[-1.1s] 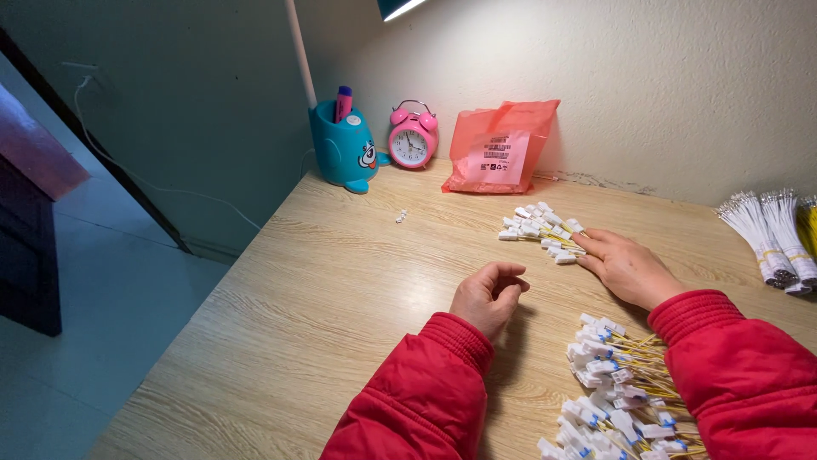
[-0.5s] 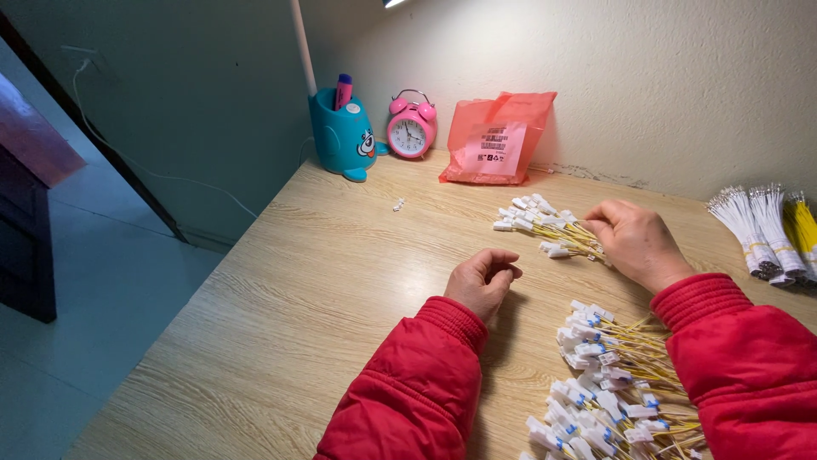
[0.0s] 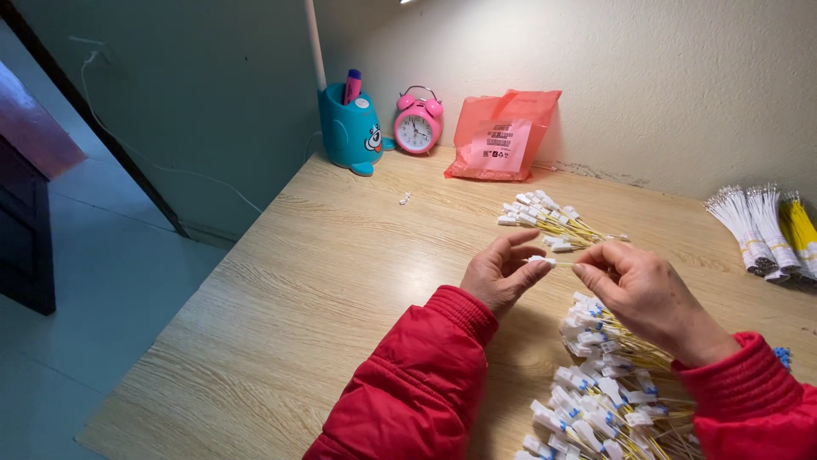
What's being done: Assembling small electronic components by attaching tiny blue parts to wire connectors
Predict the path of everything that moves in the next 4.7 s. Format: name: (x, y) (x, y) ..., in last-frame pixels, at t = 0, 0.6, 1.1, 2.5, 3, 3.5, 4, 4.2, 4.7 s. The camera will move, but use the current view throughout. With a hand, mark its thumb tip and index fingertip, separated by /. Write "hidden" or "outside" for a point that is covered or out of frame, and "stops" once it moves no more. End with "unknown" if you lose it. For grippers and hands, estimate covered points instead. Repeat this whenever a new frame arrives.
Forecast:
yellow wire with white connector: (562, 263) (590, 289) (584, 289) (582, 285) (583, 287) (582, 289) (582, 291) (582, 290) (605, 273)
left hand: (546, 267)/(540, 236) (573, 288)/(574, 275) (566, 291)/(567, 270) (537, 281)/(538, 266) (537, 281)/(538, 266) (536, 282)/(538, 266) (534, 284)/(535, 268) (536, 282)/(534, 269) (562, 284)/(562, 269)
right hand: (579, 270)/(576, 273) (606, 297)/(600, 298) (600, 302)/(597, 299) (778, 328)/(771, 328) (779, 322)/(772, 320) (769, 323)/(763, 325) (752, 327)/(753, 328) (756, 300)/(755, 296) (634, 302)/(631, 288)

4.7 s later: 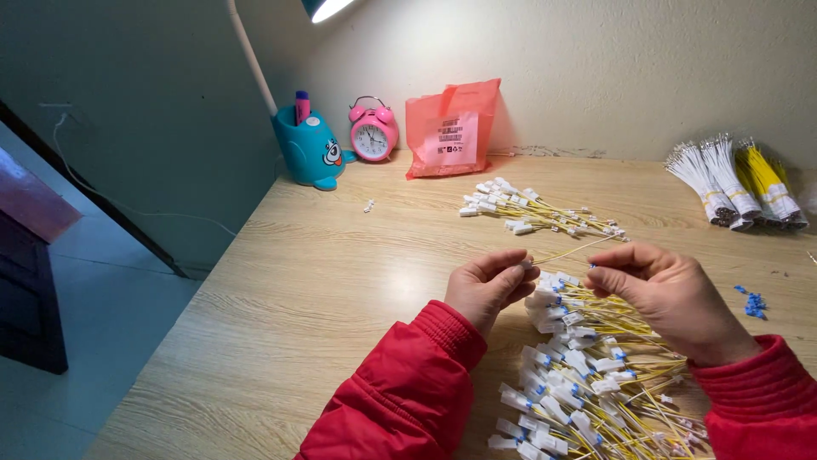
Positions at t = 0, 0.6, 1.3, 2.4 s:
yellow wire with white connector: (564, 253) (583, 262) (577, 265) (577, 274)
tiny blue plastic clip: (592, 266) (563, 271) (553, 276) (551, 278)
left hand: (524, 271)/(525, 255) (545, 288)/(540, 265) (541, 288)/(537, 266) (535, 284)/(532, 269)
right hand: (594, 278)/(590, 265) (559, 276)/(565, 271) (555, 278)/(556, 276) (561, 279)/(553, 274)

